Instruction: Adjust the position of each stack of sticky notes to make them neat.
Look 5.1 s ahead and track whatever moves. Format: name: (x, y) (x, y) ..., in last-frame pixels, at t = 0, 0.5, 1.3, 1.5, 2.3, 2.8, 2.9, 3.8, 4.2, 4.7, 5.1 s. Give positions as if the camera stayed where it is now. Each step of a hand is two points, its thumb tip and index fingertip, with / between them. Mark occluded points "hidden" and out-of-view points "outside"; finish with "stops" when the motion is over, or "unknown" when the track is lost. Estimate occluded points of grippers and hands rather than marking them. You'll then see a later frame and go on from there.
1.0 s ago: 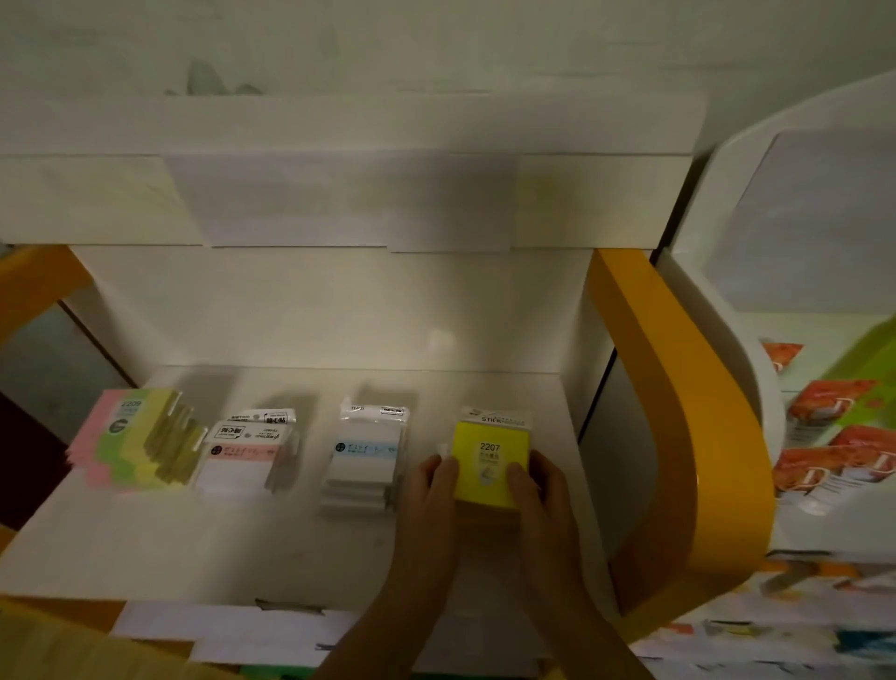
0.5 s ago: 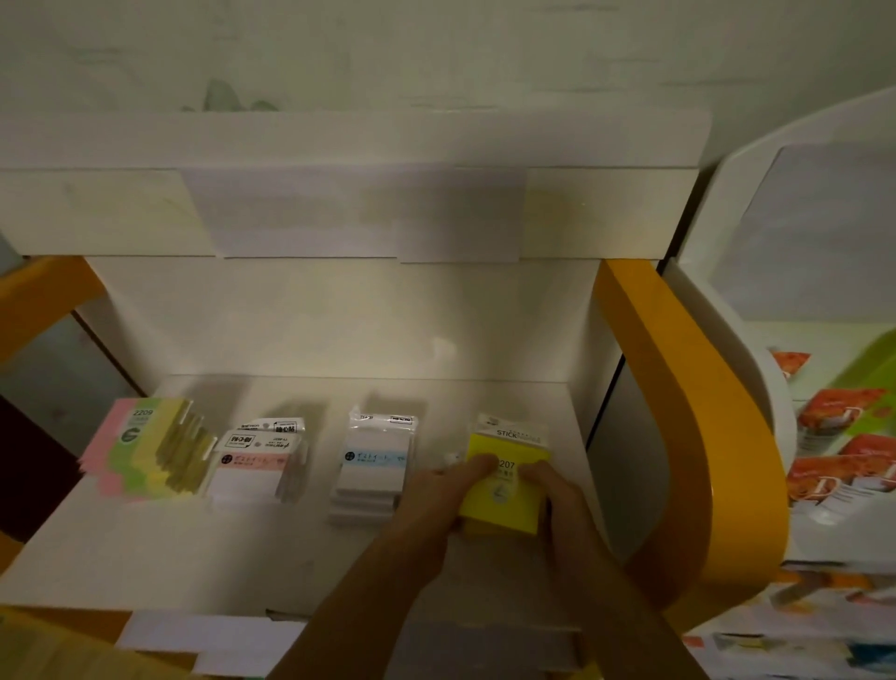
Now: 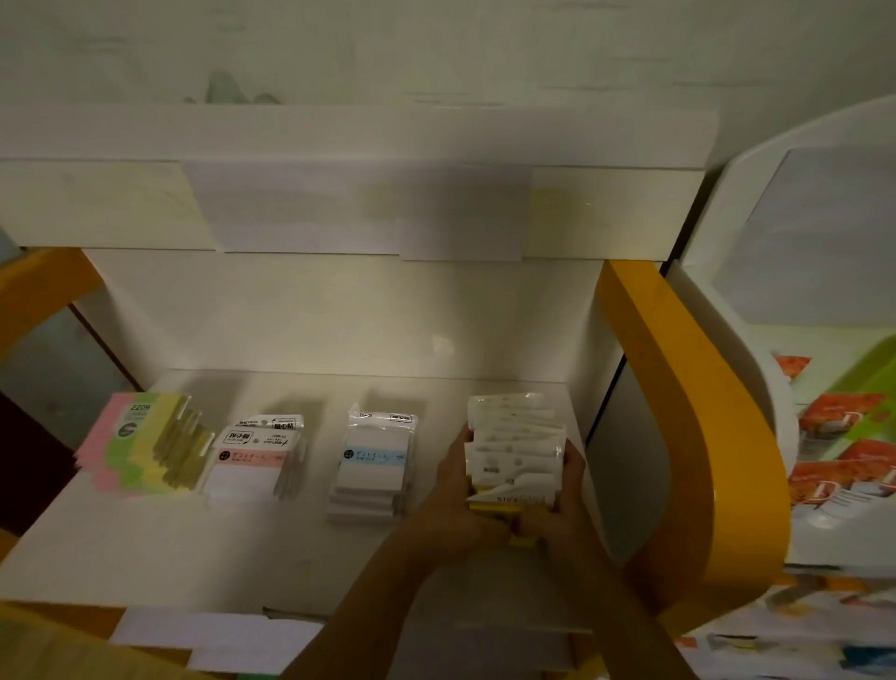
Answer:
stack of yellow sticky notes: (514, 470) (506, 466) (502, 447) (502, 445) (506, 444) stops
stack of white sticky notes with blue labels: (372, 465) (372, 465) (372, 465) (372, 465) (372, 465) (372, 465) (372, 465) (382, 460) stops
left hand: (519, 531)/(499, 432) (511, 531)/(481, 432) (470, 390)/(498, 419) (464, 414)/(483, 401) (469, 407)/(468, 393) (322, 450)/(341, 407) (301, 450)/(325, 412) (373, 500)/(359, 422) (354, 458)/(354, 425) (348, 436)/(371, 426) (312, 471)/(305, 436)
right hand: (496, 487)/(533, 442) (484, 511)/(510, 441) (533, 418)/(521, 429) (527, 443)/(525, 422) (521, 436)/(556, 406) (475, 477)/(487, 421) (430, 485)/(443, 429) (363, 499)/(403, 428) (390, 454)/(420, 422) (405, 439)/(424, 414) (362, 459)/(409, 413)

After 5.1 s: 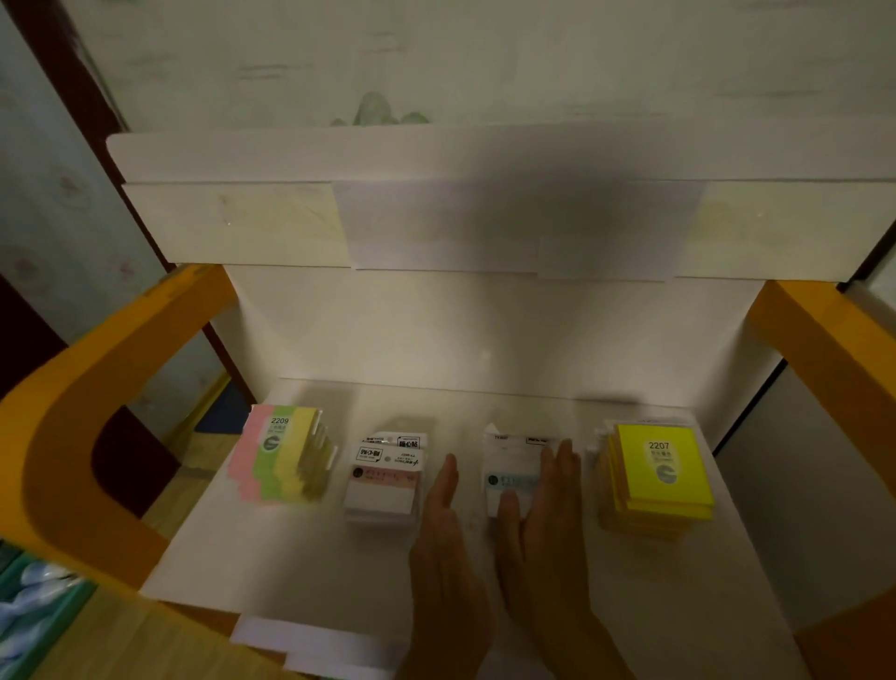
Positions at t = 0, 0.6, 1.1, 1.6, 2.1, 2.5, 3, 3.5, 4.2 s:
stack of white sticky notes with pink labels: (386, 480) (386, 480) (389, 479) (409, 471) (435, 466) (441, 462) (429, 460) (451, 464) (451, 464)
left hand: (462, 502)/(451, 463) (341, 496)/(321, 450) (355, 508)/(342, 447) (375, 516)/(363, 436) (401, 497)/(381, 426) (404, 499)/(380, 424) (377, 470)/(366, 415) (278, 441)/(271, 397) (240, 430)/(244, 405)
right hand: (512, 491)/(550, 442) (391, 518)/(429, 444) (368, 503)/(429, 445) (378, 511)/(419, 439) (422, 515)/(450, 437) (413, 499)/(452, 432) (388, 484)/(442, 419) (320, 475)/(352, 410) (273, 457)/(317, 420)

